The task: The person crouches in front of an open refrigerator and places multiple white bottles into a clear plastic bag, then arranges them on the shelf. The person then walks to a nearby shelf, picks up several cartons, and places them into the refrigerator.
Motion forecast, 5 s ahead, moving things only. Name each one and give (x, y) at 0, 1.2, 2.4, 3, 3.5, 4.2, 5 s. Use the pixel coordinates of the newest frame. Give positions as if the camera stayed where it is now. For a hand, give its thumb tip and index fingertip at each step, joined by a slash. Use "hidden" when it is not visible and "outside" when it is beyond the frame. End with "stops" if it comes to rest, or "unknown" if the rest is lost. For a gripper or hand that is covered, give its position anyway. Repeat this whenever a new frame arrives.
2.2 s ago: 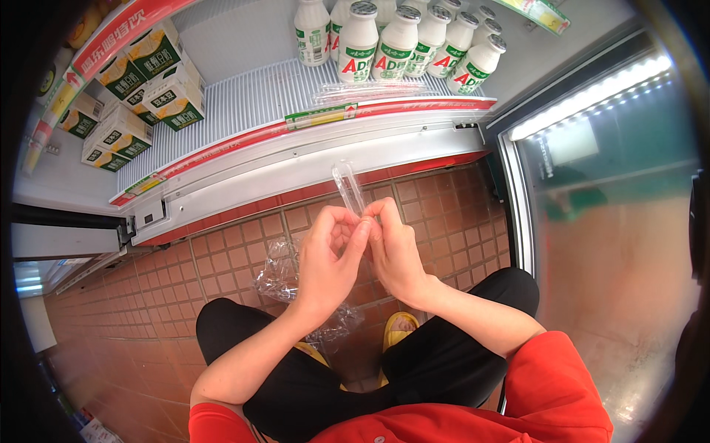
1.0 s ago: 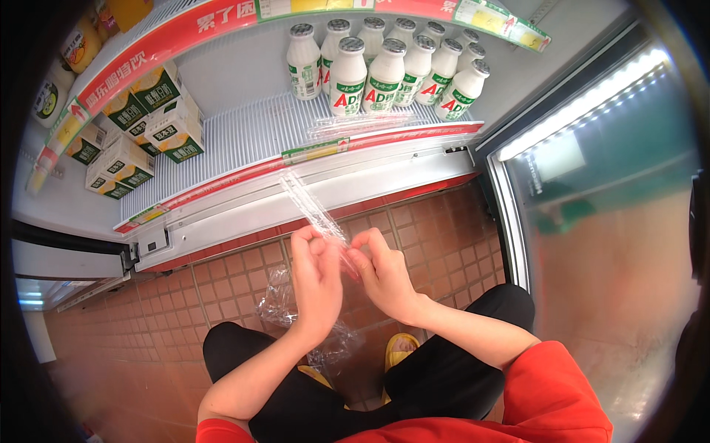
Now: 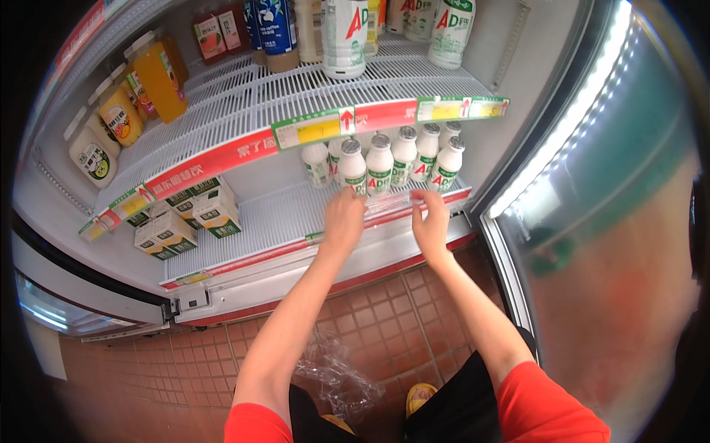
clear packet of straws: (389, 204) (367, 210) (367, 210) (367, 210) (367, 210) hidden hidden
crumpled clear plastic wrap: (336, 379) (326, 373) (325, 354) (389, 376) (375, 404) hidden hidden
large white AD milk bottle with green cap: (345, 28) (345, 28) (345, 28) (482, 54) (436, 40) hidden hidden
left hand: (360, 210)/(362, 203) (287, 367)/(292, 358) (337, 349)/(342, 334) (387, 380)/(400, 369) (393, 406)/(393, 409) unknown
right hand: (418, 208)/(417, 198) (335, 367)/(330, 361) (302, 140)/(308, 115) (460, 47)/(476, 52) (547, 200)/(545, 170) outside unknown

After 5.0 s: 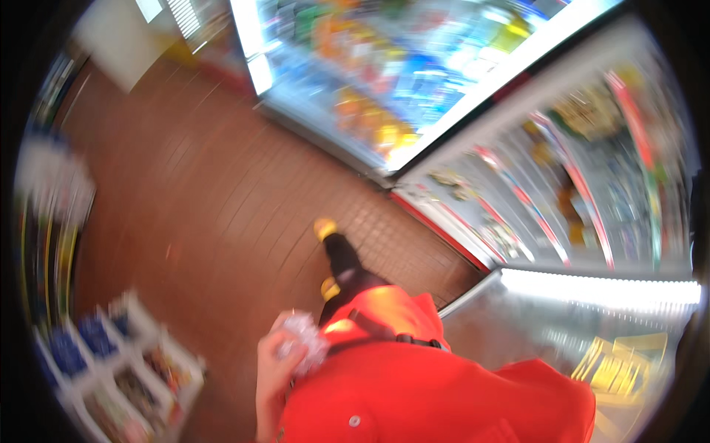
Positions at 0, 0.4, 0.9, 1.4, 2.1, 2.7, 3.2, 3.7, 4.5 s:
crumpled clear plastic wrap: (301, 341) (171, 270) (72, 255) (40, 191) hidden hidden hidden hidden hidden
left hand: (308, 348)/(303, 351) (178, 273)/(177, 272) (74, 254)/(68, 250) (42, 194)/(39, 191) unknown
right hand: (458, 249)/(457, 249) (366, 206)/(369, 209) (61, 209)/(68, 216) (38, 191)/(39, 199) (52, 183)/(53, 180) (37, 295)/(37, 292) (48, 308)/(48, 305) unknown

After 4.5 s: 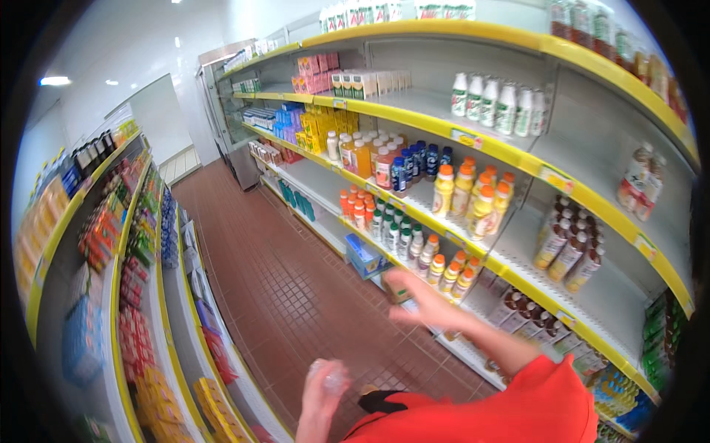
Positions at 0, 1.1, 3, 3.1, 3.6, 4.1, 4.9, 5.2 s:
crumpled clear plastic wrap: (332, 381) (327, 92) hidden hidden hidden hidden hidden hidden
white and green soy milk carton: (338, 85) (343, 88) hidden (606, 355) hidden hidden hidden hidden
white and green soy milk carton: (348, 85) (358, 91) (490, 322) (580, 390) hidden hidden hidden hidden
white and green soy milk carton: (359, 86) (375, 95) (453, 368) (550, 434) hidden hidden hidden hidden
white and green soy milk carton: hidden (348, 75) (506, 291) (568, 354) hidden hidden hidden hidden
white and green soy milk carton: hidden (361, 76) (481, 336) (546, 396) hidden hidden hidden hidden
white and green soy milk carton: hidden (374, 76) (452, 391) outside hidden hidden hidden hidden
left hand: (327, 367)/(326, 366) (337, 90)/(348, 83) (465, 294)/(491, 304) (537, 354)/(547, 360) unknown
right hand: (392, 317)/(389, 275) (364, 93)/(384, 87) (433, 365)/(471, 416) (494, 419)/outside unknown

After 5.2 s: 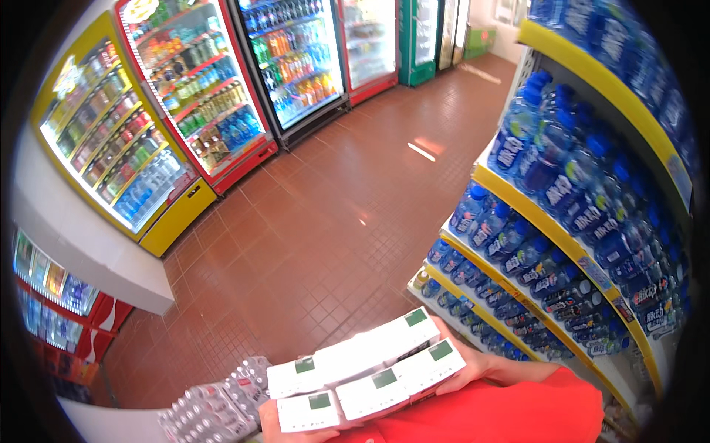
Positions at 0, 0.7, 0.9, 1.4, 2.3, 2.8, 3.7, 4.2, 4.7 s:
crumpled clear plastic wrap: hidden hidden hidden hidden hidden hidden hidden (353, 24) (375, 19)
red-framed glass refrigerator door: (369, 39) (369, 39) (369, 39) (369, 39) (369, 39) (363, 27) (422, 20) (447, 50) (447, 50)
white and green soy milk carton: (308, 412) (276, 114) (290, 87) (323, 49) (341, 24) (350, 20) (351, 21) (365, 22) (382, 20)
white and green soy milk carton: (373, 395) (305, 120) (313, 94) (339, 54) (352, 28) (358, 24) (362, 25) (373, 28) (389, 25)
white and green soy milk carton: (432, 367) (332, 107) (334, 82) (352, 47) (362, 22) (366, 20) (371, 20) (381, 24) (393, 22)
white and green soy milk carton: (297, 377) (279, 106) (294, 82) (326, 46) (339, 23) (346, 20) (350, 21) (358, 22) (375, 21)
white and green soy milk carton: (353, 357) (303, 105) (314, 80) (339, 46) (349, 23) (352, 22) (359, 21) (367, 24) (382, 22)
white and green soy milk carton: (407, 333) (329, 100) (334, 77) (352, 44) (359, 22) (359, 21) (367, 20) (375, 25) (388, 23)
left hand: (341, 427)/(321, 392) (272, 123)/(279, 117) (291, 92)/(295, 90) (315, 45)/(329, 50) (342, 18)/(353, 23) (344, 20)/(353, 22) (353, 19)/(363, 23) (366, 17)/(369, 22) (369, 15)/(377, 17)
right hand: (434, 395)/(413, 316) (340, 98)/(331, 107) (337, 71)/(337, 84) (355, 44)/(355, 55) (369, 23)/(360, 29) (339, 4)/(340, 7) (380, 12)/(385, 11) (384, 25)/(379, 36) (397, 25)/(391, 35)

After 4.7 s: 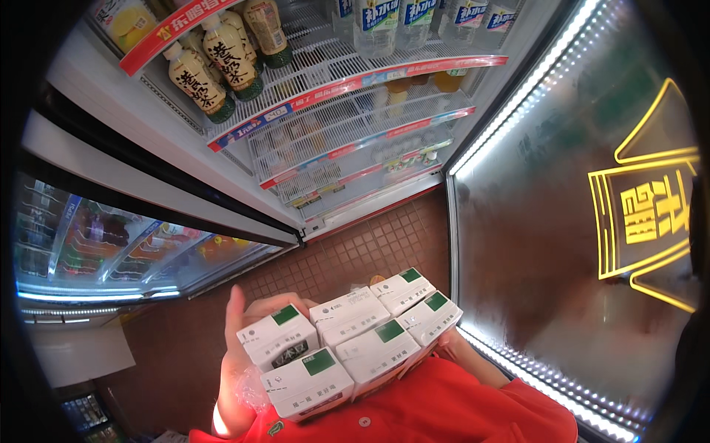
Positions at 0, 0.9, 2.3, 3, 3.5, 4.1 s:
crumpled clear plastic wrap: (254, 390) hidden (365, 221) stops
white and green soy milk carton: (306, 385) (317, 333) (348, 197) (337, 200) (328, 203) (331, 202)
white and green soy milk carton: (378, 356) (366, 316) (359, 189) (360, 186) (351, 190) (358, 192)
white and green soy milk carton: (430, 320) (407, 294) (372, 184) (371, 173) (369, 176) (366, 180)
white and green soy milk carton: (278, 338) (299, 294) (336, 194) (330, 191) (324, 193) (334, 191)
white and green soy milk carton: (348, 317) (337, 262) hidden (346, 182) stops
white and green soy milk carton: (403, 291) (377, 252) hidden hidden hidden hidden
left hand: (237, 281)/(300, 323) (327, 340)/(298, 282) (346, 203)/(323, 191) (342, 205)/(320, 190) (332, 208)/(314, 194) (335, 206)/(326, 200)
right hand: (435, 341)/(403, 298) (413, 297)/(391, 287) (366, 177)/(366, 170) (366, 175)/(367, 164) (356, 184)/(349, 177) (365, 194)/(358, 181)

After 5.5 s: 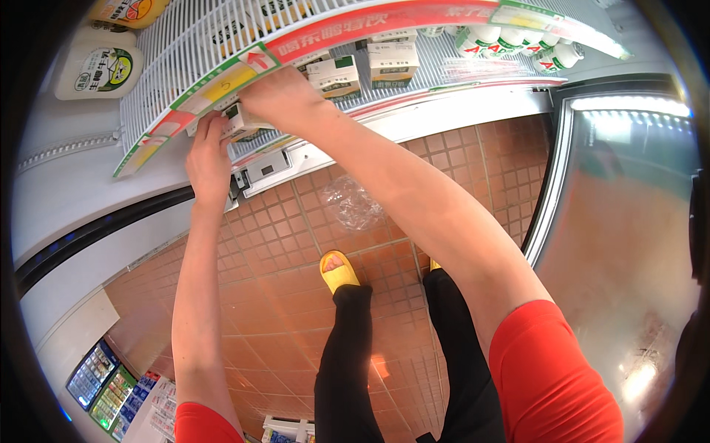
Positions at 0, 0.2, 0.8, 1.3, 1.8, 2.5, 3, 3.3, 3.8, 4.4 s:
crumpled clear plastic wrap: (354, 203) (354, 203) (354, 203) (354, 203) (354, 203) (354, 203) (352, 246) (319, 366) hidden hidden
white and green soy milk carton: (241, 122) (244, 123) (260, 118) (225, 126) (248, 117) (245, 121) (245, 121) (245, 121) (245, 121) hidden
white and green soy milk carton: (334, 79) (334, 79) (334, 79) (309, 92) (293, 101) (293, 101) (293, 101) (293, 101) (293, 101) hidden
white and green soy milk carton: (393, 64) (393, 64) (387, 63) (345, 69) (328, 77) (335, 81) (335, 81) (335, 81) (335, 81) hidden
white and green soy milk carton: hidden (250, 98) (233, 94) (233, 94) (233, 94) (233, 94) (233, 94) hidden hidden hidden
white and green soy milk carton: (392, 37) (392, 37) (380, 37) (344, 45) (351, 41) (356, 48) (356, 48) hidden hidden hidden
left hand: (225, 138)/(223, 122) (234, 139)/(226, 117) (263, 95)/(249, 72) (284, 93)/(279, 77) (281, 121)/(216, 105) (309, 202)/(283, 187) (351, 243)/(352, 239) (327, 327)/(330, 307) unknown
right hand: (256, 94)/(251, 85) (262, 95)/(260, 86) (396, 73)/(391, 26) (340, 87)/(359, 19) (343, 39)/(383, 39) (383, 193)/(384, 184) (340, 273)/(341, 260) (400, 376)/(395, 365) outside outside

